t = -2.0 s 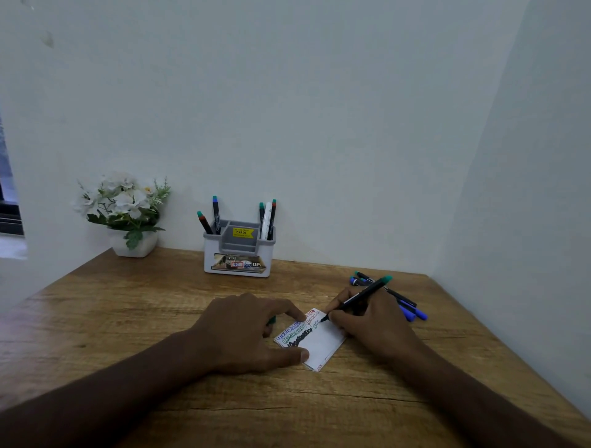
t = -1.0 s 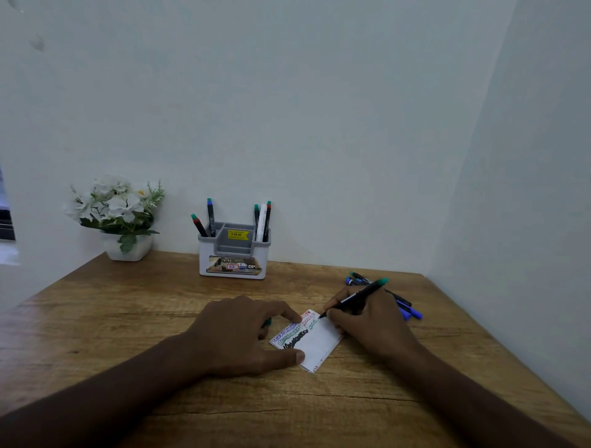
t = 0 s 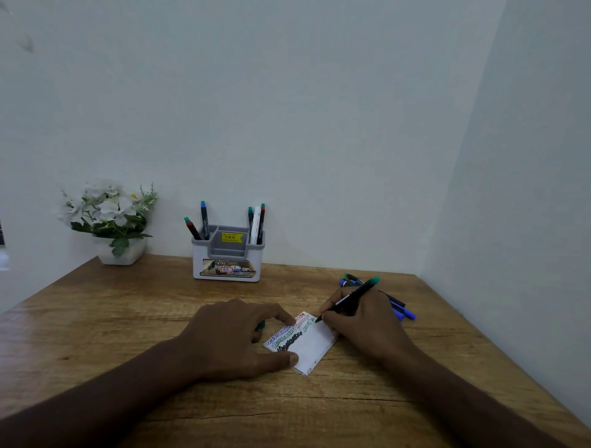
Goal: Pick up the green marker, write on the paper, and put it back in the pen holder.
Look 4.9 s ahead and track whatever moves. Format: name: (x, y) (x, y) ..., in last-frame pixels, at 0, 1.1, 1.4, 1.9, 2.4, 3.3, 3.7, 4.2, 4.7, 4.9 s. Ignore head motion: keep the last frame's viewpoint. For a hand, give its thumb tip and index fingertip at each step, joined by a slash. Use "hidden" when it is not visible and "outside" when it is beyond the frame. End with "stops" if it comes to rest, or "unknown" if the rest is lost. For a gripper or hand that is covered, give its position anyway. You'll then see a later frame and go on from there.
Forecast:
green marker with black barrel: (350, 298) (342, 304) (342, 304) (353, 295) (338, 300) (311, 320) (309, 318) (302, 280) (203, 185) (205, 218)
green marker cap: (260, 325) (261, 325) (261, 326) (261, 326) (271, 309) hidden hidden hidden (208, 209) hidden
left hand: (302, 352)/(299, 313) (301, 354)/(299, 315) (301, 354)/(299, 315) (301, 356)/(297, 310) (281, 332)/(291, 274) (295, 341)/(309, 285) (300, 340)/(310, 280) (298, 297)/(315, 260) (207, 189)/(197, 144) (202, 220)/(202, 189)
right hand: (329, 310)/(326, 312) (316, 319)/(313, 317) (317, 317)/(313, 317) (329, 305)/(326, 305) (320, 303)/(307, 301) (284, 330)/(283, 321) (283, 329)/(281, 323) (294, 300)/(289, 294) (310, 310)/(309, 300) (315, 312)/(314, 309)

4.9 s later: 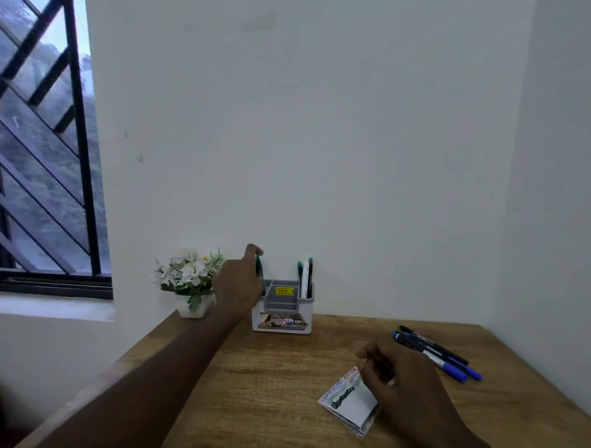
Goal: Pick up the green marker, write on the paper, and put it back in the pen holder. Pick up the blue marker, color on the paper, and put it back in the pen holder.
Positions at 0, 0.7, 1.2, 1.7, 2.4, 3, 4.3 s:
blue permanent marker: (428, 355) (425, 349) (414, 345) (352, 355) (354, 353) (396, 333) (369, 378)
left hand: (257, 277)/(256, 250) (344, 394)/(334, 356) (341, 403)/(346, 378) (341, 368)/(352, 361) (344, 367)/(351, 359) (325, 385)/(337, 374) (333, 392)/(330, 378)
right hand: (362, 369)/(360, 366) (429, 351)/(428, 343) (426, 346)/(422, 338) (339, 368)/(338, 354) (351, 347)/(338, 351) (383, 336)/(381, 334) (352, 396)/(351, 394)

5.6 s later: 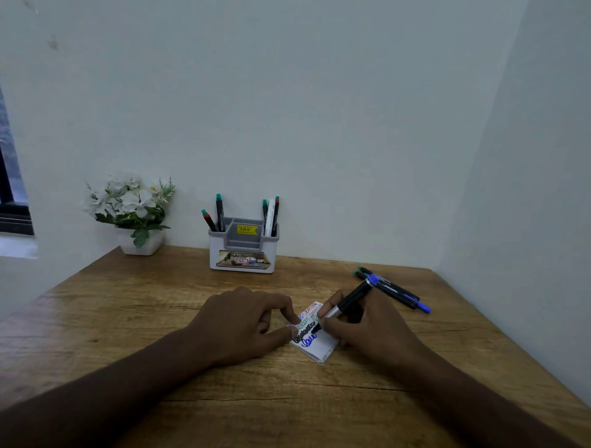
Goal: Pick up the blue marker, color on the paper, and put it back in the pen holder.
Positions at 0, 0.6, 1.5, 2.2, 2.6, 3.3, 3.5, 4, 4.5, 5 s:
blue permanent marker: (346, 302) (350, 300) (352, 299) (354, 297) (381, 271) (326, 299) (322, 303) (318, 307) (303, 312) (314, 306)
left hand: (299, 327)/(294, 316) (300, 326)/(295, 315) (300, 327)/(296, 316) (299, 327)/(295, 316) (295, 318)/(299, 286) (291, 333)/(304, 254) (290, 333)/(304, 252) (291, 335)/(307, 256) (296, 327)/(310, 273) (301, 324)/(319, 269)
right hand: (323, 320)/(324, 317) (327, 319)/(327, 318) (328, 319)/(327, 316) (333, 313)/(331, 311) (351, 282)/(352, 274) (322, 303)/(317, 294) (316, 306)/(312, 299) (312, 310)/(310, 301) (288, 317)/(289, 311) (295, 307)/(299, 307)

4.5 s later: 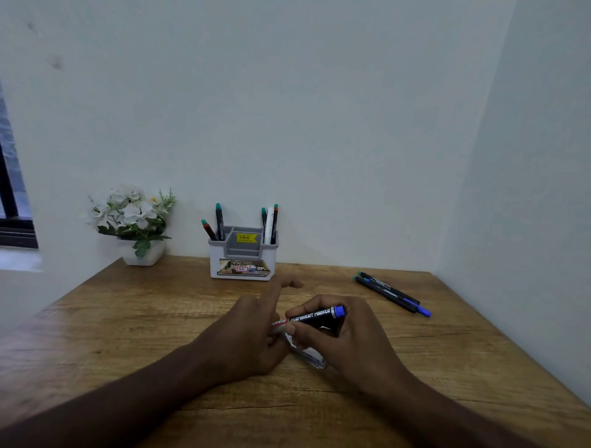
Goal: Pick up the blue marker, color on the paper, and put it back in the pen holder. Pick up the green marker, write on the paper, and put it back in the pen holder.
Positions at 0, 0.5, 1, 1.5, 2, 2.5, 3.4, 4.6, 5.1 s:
blue permanent marker: (302, 320) (312, 313) (316, 276) (237, 192) (217, 214) (214, 215) (241, 216) (240, 227) (240, 227)
black marker with green end: (385, 294) (385, 294) (385, 294) (385, 294) (385, 294) (385, 294) (385, 294) (385, 292) (368, 280)
blue marker cap: hidden hidden hidden (245, 217) hidden hidden (241, 241) hidden hidden
left hand: (296, 335)/(308, 280) (301, 331)/(318, 276) (306, 302)/(334, 257) (242, 199)/(236, 147) (220, 224)/(220, 192) (222, 219)/(210, 194) (250, 202)/(247, 193) (300, 332)/(310, 317) (297, 329)/(306, 313)
right hand: (287, 324)/(289, 318) (294, 314)/(298, 314) (319, 299)/(335, 273) (319, 309)/(326, 282) (324, 311)/(322, 295) (319, 315)/(319, 309) (317, 319)/(317, 314) (401, 295)/(393, 287) (378, 290)/(366, 275)

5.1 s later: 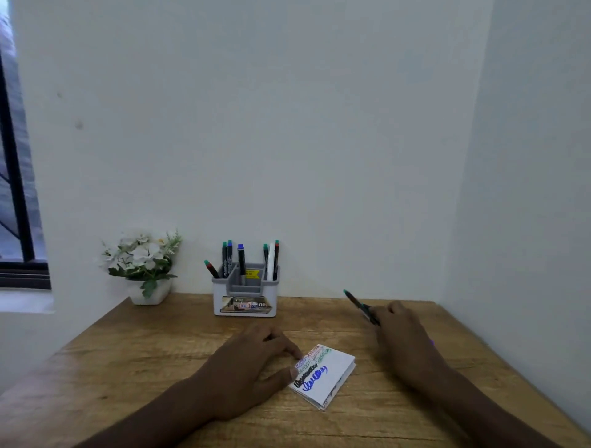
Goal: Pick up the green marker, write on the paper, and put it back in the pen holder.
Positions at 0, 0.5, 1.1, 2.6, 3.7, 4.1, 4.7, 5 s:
black marker with green end: (368, 313) (327, 333) (314, 331) (354, 332) (360, 336) stops
left hand: (297, 368)/(306, 350) (307, 345)/(313, 336) (302, 336)/(314, 339) (311, 380)/(311, 342) (313, 382)/(310, 344) (312, 383)/(310, 347) stops
right hand: (378, 323)/(366, 308) (306, 344)/(308, 343) (313, 332)/(309, 332) (334, 352)/(335, 349) (339, 352)/(335, 358) (340, 350)/(336, 354) (336, 349)/(331, 347) (341, 350)/(335, 352)

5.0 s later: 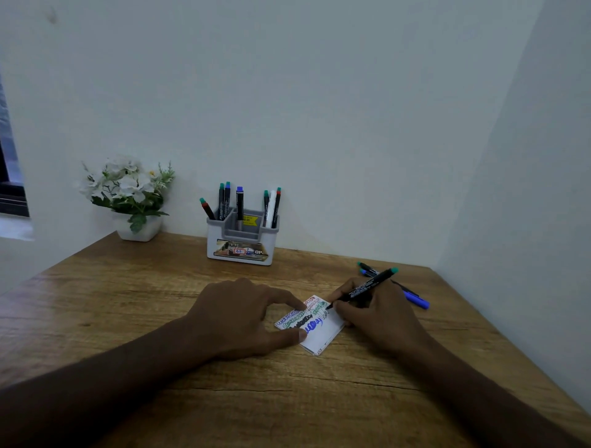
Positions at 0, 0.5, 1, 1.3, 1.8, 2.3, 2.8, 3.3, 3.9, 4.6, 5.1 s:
black marker with green end: (363, 288) (368, 285) (367, 284) (368, 291) (362, 291) (363, 289) (368, 286) (387, 270) (368, 274) (353, 285) (332, 294)
black marker cap: hidden hidden hidden hidden hidden hidden hidden hidden (277, 279) (285, 292) (297, 302)
left hand: (310, 330)/(309, 297) (311, 330)/(310, 296) (312, 330)/(310, 297) (309, 330)/(308, 297) (311, 328)/(309, 296) (311, 330)/(310, 297) (311, 330)/(310, 297) (309, 328)/(308, 295) (276, 288)/(301, 265) (289, 297)/(308, 265) (306, 307)/(321, 261)
right hand: (338, 302)/(332, 303) (341, 298)/(336, 299) (342, 297)/(340, 294) (343, 302)/(337, 304) (339, 299)/(337, 303) (341, 298)/(340, 303) (348, 295)/(347, 300) (359, 277)/(359, 276) (359, 269)/(343, 273) (343, 280)/(338, 282) (313, 299)/(316, 289)

